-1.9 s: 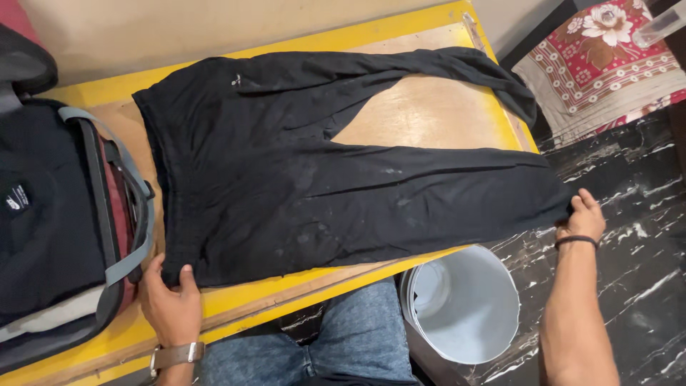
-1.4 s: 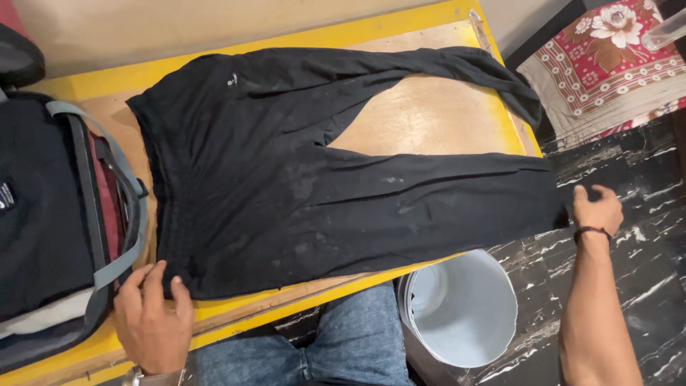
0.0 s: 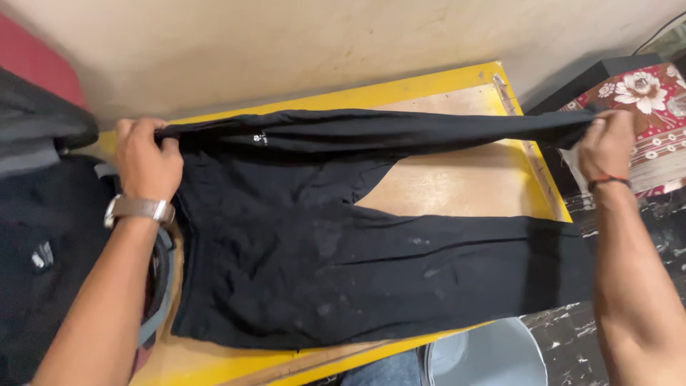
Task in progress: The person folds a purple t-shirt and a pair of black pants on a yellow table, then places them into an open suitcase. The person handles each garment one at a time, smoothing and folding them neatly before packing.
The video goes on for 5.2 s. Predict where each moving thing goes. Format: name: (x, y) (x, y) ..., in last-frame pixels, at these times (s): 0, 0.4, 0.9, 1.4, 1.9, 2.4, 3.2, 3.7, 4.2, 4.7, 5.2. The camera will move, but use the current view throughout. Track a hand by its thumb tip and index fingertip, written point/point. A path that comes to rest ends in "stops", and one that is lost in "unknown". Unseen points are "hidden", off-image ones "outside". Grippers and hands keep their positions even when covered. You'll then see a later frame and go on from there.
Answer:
black pants: (332, 231) (376, 271) (373, 268) (372, 273) (377, 278) (393, 279) (394, 273) (389, 271) (380, 274) (381, 282) (343, 267)
left hand: (169, 137)/(165, 130) (199, 331)/(200, 315) (213, 343)/(213, 330) (202, 347)/(206, 333) (217, 351)/(216, 340) (218, 350)/(215, 339) (215, 353)/(213, 342) (206, 355)/(208, 343) (213, 353)/(182, 343) (222, 318)/(207, 301) (123, 301)/(106, 284)
right hand: (605, 126)/(603, 126) (645, 267)/(648, 259) (626, 264)/(627, 260) (567, 301)/(563, 281) (594, 293)/(592, 280) outside outside/(684, 221) (659, 264)/(663, 250) (623, 309)/(560, 301) (623, 282)/(609, 274) (653, 267)/(646, 250)

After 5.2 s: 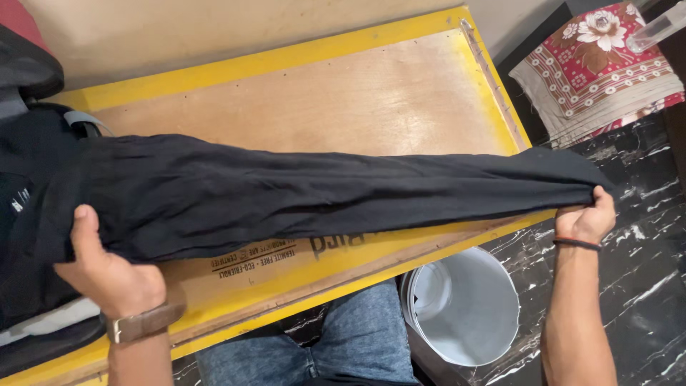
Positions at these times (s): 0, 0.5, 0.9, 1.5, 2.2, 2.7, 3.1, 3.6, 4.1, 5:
black pants: (311, 195) (339, 221) (343, 218) (335, 218) (295, 229) (284, 236) (301, 226) (359, 192) (360, 189) (356, 194)
left hand: (97, 213)/(79, 200) (165, 285)/(144, 296) (223, 188)/(205, 168) (244, 185)/(251, 178) (254, 211)/(241, 208) (190, 246)/(155, 226) (318, 232)/(287, 197) (338, 199)/(307, 170) (336, 199)/(307, 169) (326, 201)/(304, 175)
right hand: (594, 189)/(589, 175) (578, 208)/(568, 198) (589, 191)/(574, 181) (484, 182)/(483, 168) (429, 199)/(441, 187) (402, 207)/(411, 203) (416, 183)/(423, 185) (454, 147)/(463, 138) (434, 155)/(448, 127) (456, 152)/(451, 140)

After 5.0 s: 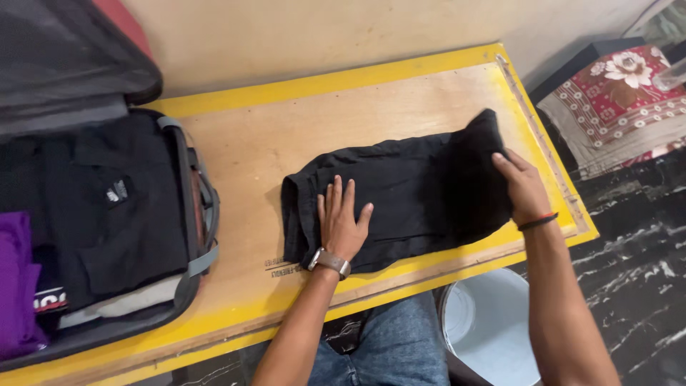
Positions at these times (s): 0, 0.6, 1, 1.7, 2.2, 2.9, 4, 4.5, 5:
black pants: (397, 198) (335, 205) (342, 209) (343, 209) (342, 208) (343, 208) (341, 209) (340, 217) (368, 239)
left hand: (370, 204)/(348, 181) (303, 213)/(280, 190) (316, 182)/(313, 169) (299, 159)/(299, 156) (348, 171)/(327, 138) (331, 212)/(311, 181) (351, 199)/(333, 171) (306, 223)/(268, 204) (329, 237)/(313, 237)
right hand: (493, 158)/(486, 148) (348, 197)/(351, 172) (354, 214)/(365, 182) (355, 212)/(367, 181) (357, 211)/(367, 181) (337, 207)/(345, 175) (354, 202)/(354, 175) (377, 202)/(389, 182) (406, 219)/(401, 214)

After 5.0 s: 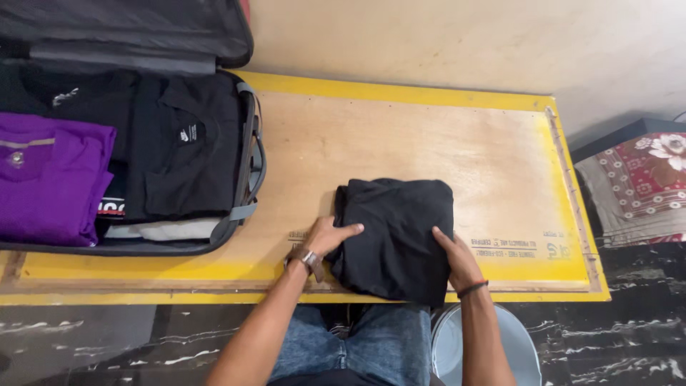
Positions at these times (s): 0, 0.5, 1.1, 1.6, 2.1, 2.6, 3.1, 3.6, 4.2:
black pants: (393, 238) (385, 239) (106, 150) (82, 159) (98, 159) (80, 175) (172, 211) stops
black garment with white stripes: hidden hidden hidden hidden hidden hidden hidden (453, 353) (438, 343)
left hand: (359, 226)/(342, 225) (347, 224)/(338, 211) (75, 135)/(56, 116) (118, 151)/(80, 109) (139, 159)/(102, 120) (177, 167)/(143, 128) (364, 245)/(354, 217) (409, 284)/(401, 259) (407, 282)/(400, 255)
right hand: (433, 230)/(427, 226) (438, 225)/(431, 214) (217, 121)/(214, 111) (152, 174)/(155, 137) (155, 193)/(162, 154) (279, 230)/(278, 196) (518, 302)/(502, 298) (490, 355)/(486, 358) (432, 347)/(432, 348)

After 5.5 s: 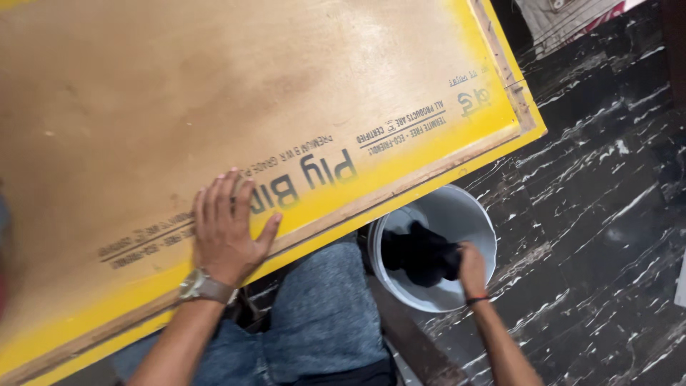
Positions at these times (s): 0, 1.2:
black garment with white stripes: (422, 254) (208, 210)
left hand: (277, 217)/(249, 180) (10, 282)/outside
right hand: (469, 246)/(460, 243) (358, 214)/(383, 174)

